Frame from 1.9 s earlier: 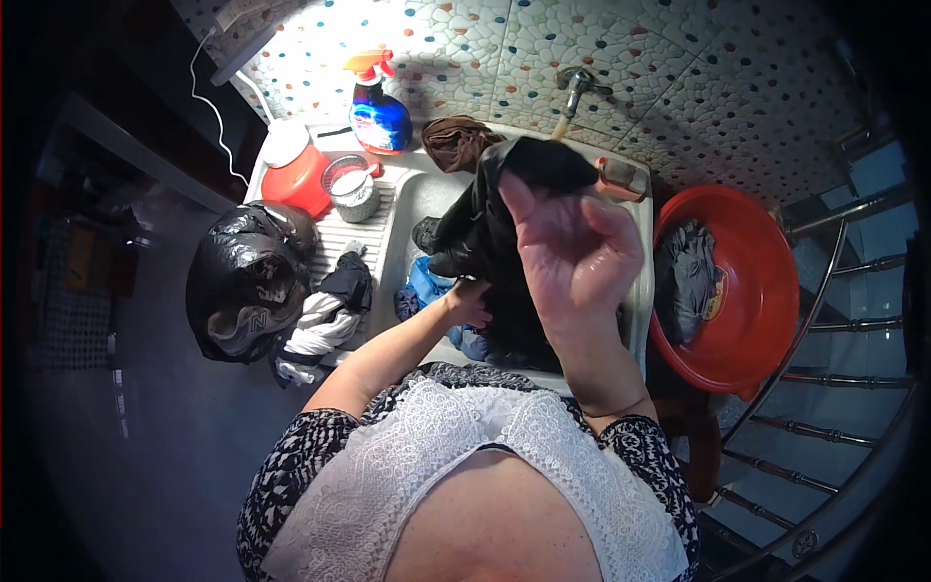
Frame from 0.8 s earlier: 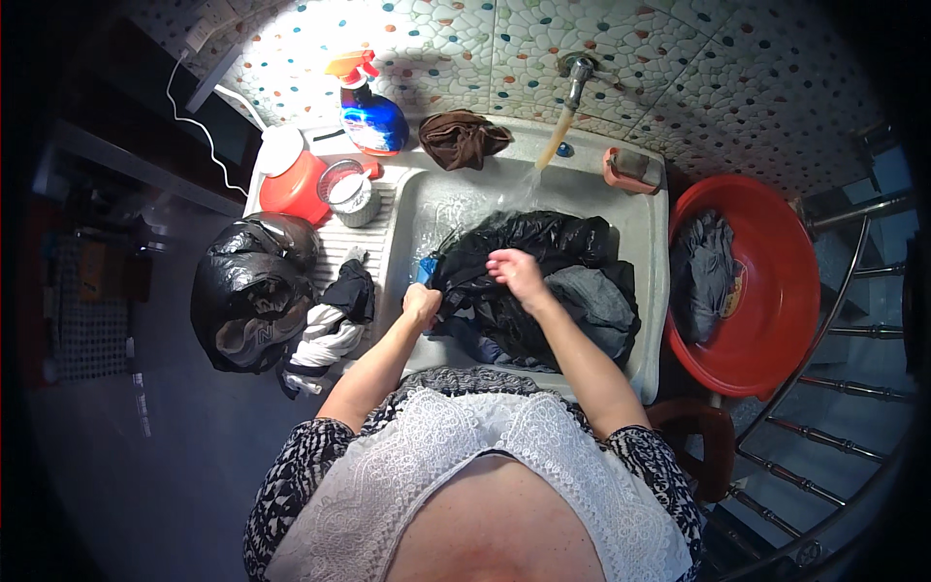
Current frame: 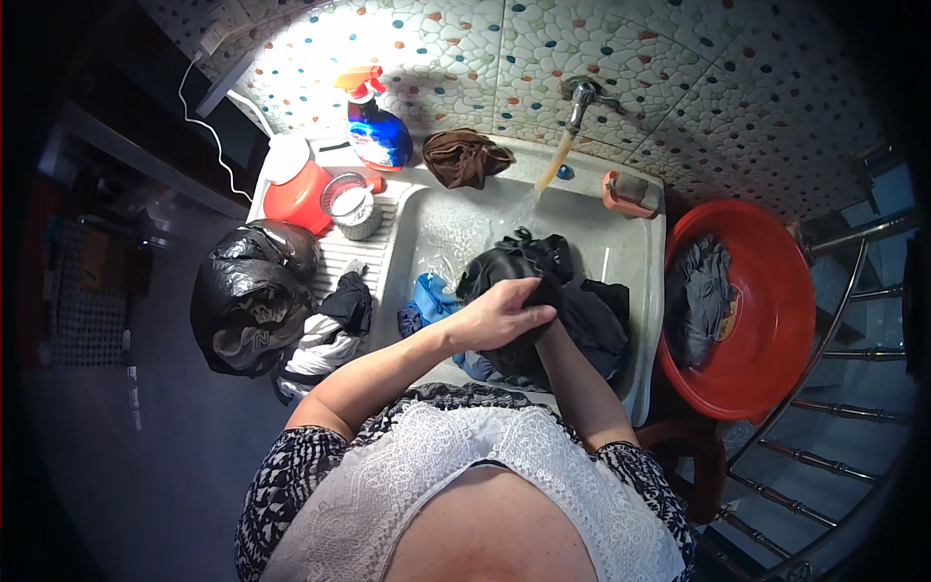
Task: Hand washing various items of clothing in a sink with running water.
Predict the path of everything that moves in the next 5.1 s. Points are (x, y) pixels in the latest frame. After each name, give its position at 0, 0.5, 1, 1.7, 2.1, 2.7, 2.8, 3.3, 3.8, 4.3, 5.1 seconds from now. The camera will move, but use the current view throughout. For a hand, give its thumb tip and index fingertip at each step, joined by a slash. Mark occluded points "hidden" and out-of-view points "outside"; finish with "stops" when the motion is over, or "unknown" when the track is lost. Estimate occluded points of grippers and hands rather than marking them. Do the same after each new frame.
black shorts: (512, 276) (514, 301) (488, 296) (505, 246) (465, 283) (512, 289) (505, 294) (524, 305) (505, 310) (526, 277) (531, 225)
left hand: (548, 310)/(544, 309) (574, 356)/(565, 356) (454, 254)/(463, 261) (408, 220)/(415, 203) (512, 324)/(520, 332) (442, 294)/(435, 284) (421, 284)/(419, 280) (475, 313)/(489, 307) (444, 339)/(427, 314) (415, 274)/(404, 268) (442, 218)/(475, 211)
right hand: (492, 273)/(481, 261) (534, 327)/(514, 317) (498, 292)/(489, 273) (655, 209)/(662, 199) (513, 302)/(527, 292) (577, 278)/(573, 251) (588, 288)/(583, 264) (588, 319)/(575, 291) (555, 362)/(569, 333) (600, 226)/(606, 214) (610, 247)/(603, 214)

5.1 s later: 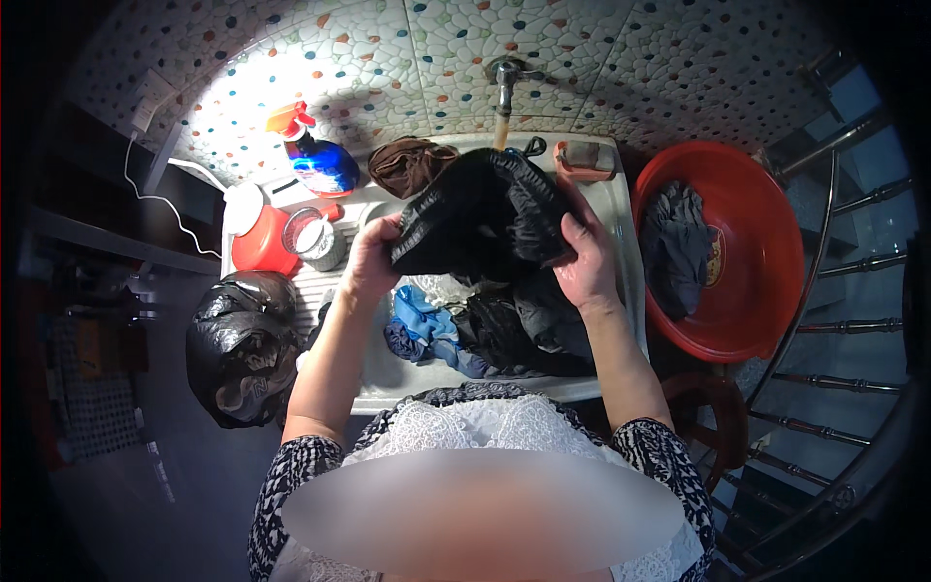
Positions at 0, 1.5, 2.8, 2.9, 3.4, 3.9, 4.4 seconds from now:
black shorts: (483, 218) (437, 251) (477, 232) (478, 236) (443, 290) (452, 270) (470, 287)
left hand: (396, 232)/(427, 218) (430, 294)/(416, 267) (435, 316)/(439, 321) (439, 316)/(442, 322) (447, 247)/(458, 243) (431, 272)/(444, 268) (469, 311)/(456, 302)
right hand: (566, 220)/(553, 189) (466, 253)/(471, 231) (482, 258)/(472, 234) (485, 267)/(476, 246) (459, 322)/(446, 287) (498, 243)/(509, 261) (483, 273)/(450, 284)

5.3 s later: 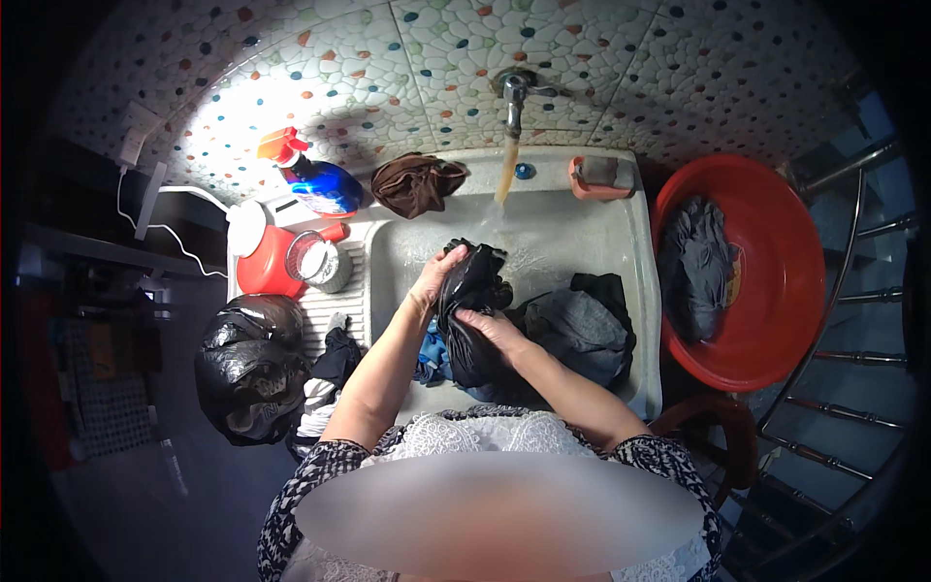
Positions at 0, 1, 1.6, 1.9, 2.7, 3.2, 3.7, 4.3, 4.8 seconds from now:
black shorts: (471, 308) (477, 302) (471, 321) (458, 313) (466, 302) (483, 282) (466, 353) (462, 317) (468, 345)
left hand: (457, 245)/(470, 250) (388, 249)/(466, 220) (452, 259)/(457, 262) (460, 256)/(486, 262) (400, 240)/(410, 237) (406, 256)/(446, 249) (467, 283)/(477, 288) (495, 296)/(496, 303) (495, 334)/(486, 338)
right hand: (463, 308)/(456, 309) (487, 296)/(445, 315) (456, 333)/(482, 323) (458, 349)/(481, 329) (501, 278)/(513, 261) (528, 262)/(537, 244) (459, 356)/(446, 342) (429, 394)/(426, 383) (420, 402)/(420, 392)

